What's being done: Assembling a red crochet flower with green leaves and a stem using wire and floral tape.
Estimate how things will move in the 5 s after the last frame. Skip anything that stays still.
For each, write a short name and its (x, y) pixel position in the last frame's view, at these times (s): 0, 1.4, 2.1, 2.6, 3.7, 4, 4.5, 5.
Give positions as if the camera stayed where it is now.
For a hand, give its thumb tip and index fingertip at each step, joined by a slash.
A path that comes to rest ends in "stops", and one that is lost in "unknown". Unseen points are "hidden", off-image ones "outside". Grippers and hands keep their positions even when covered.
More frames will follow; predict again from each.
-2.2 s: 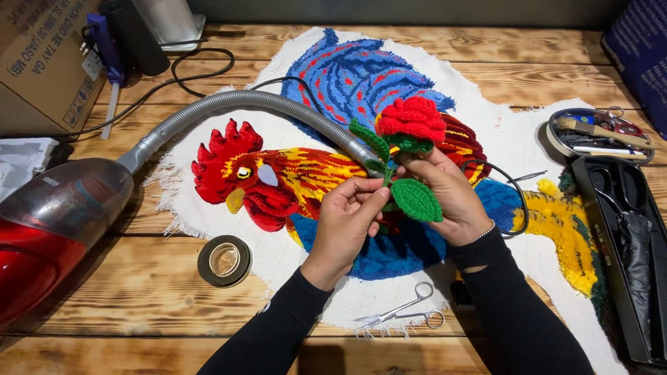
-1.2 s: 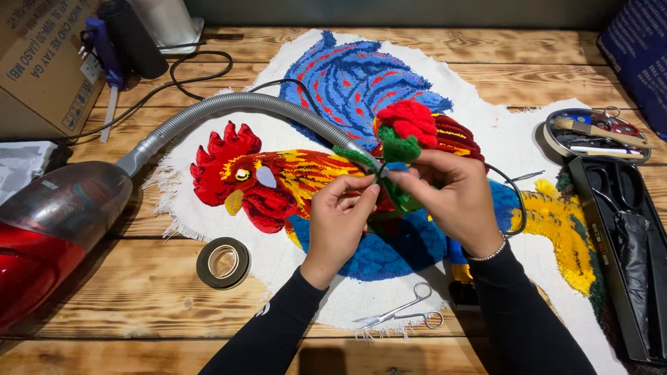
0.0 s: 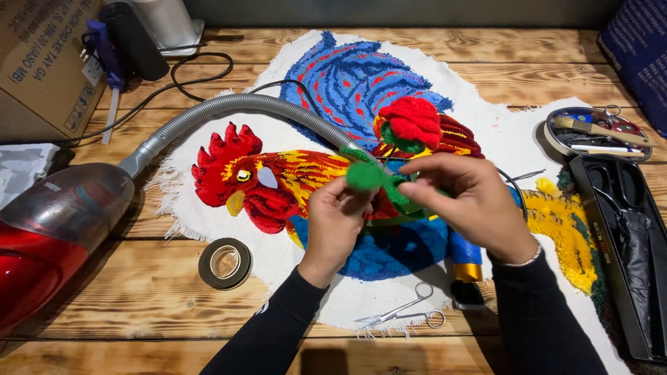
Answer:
red crochet rose with green leaves and wire stem: (398, 148) (402, 151) (401, 155) (370, 174) (365, 173) stops
left hand: (369, 187)/(375, 179) (374, 189)/(385, 184) (375, 191)/(382, 182) (358, 190)/(349, 178) (357, 191)/(358, 182) (357, 188)/(358, 179) (362, 189)/(364, 179) (360, 185)/(356, 183)
right hand: (410, 194)/(402, 171) (411, 161)/(410, 165) (403, 163)/(401, 167) (373, 182)/(369, 185) (373, 182)/(374, 193) (374, 182)/(375, 190) (376, 179)/(375, 188) (373, 179)/(381, 191)

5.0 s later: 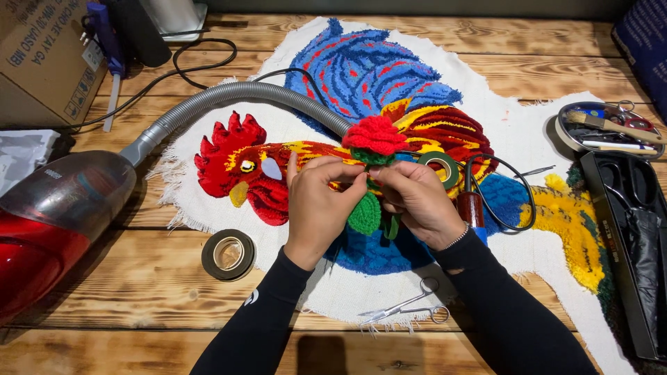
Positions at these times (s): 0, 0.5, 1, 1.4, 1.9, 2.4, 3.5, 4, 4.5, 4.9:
red crochet rose with green leaves and wire stem: (372, 160) (371, 161) (371, 162) (371, 162) (368, 161) (370, 163) (371, 149) (322, 114) (347, 111) (352, 137)
left hand: (366, 176)/(362, 174) (367, 178)/(365, 180) (366, 182)/(361, 175) (364, 173)/(360, 176) (360, 173)/(366, 173) (365, 179)/(368, 170) (360, 170)/(357, 165) (331, 142)/(329, 129) (340, 143)/(347, 128) (355, 155)/(341, 105)
right hand: (378, 171)/(386, 183) (374, 170)/(387, 185) (376, 171)/(383, 184) (377, 170)/(373, 177) (373, 172)/(370, 179) (377, 173)/(374, 178) (375, 174)/(366, 161) (370, 232)/(353, 218) (390, 148)/(387, 141) (405, 149)/(402, 136)

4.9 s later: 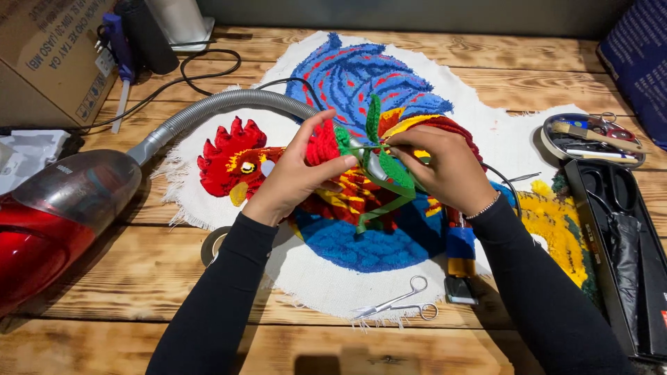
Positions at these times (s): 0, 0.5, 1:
red crochet rose with green leaves and wire stem: (344, 143) (324, 127) (341, 139)
left hand: (346, 159)/(334, 113) (329, 140)/(308, 109) (336, 148)/(321, 118)
right hand: (394, 154)/(391, 142) (409, 177)/(396, 158) (382, 174)/(368, 161)

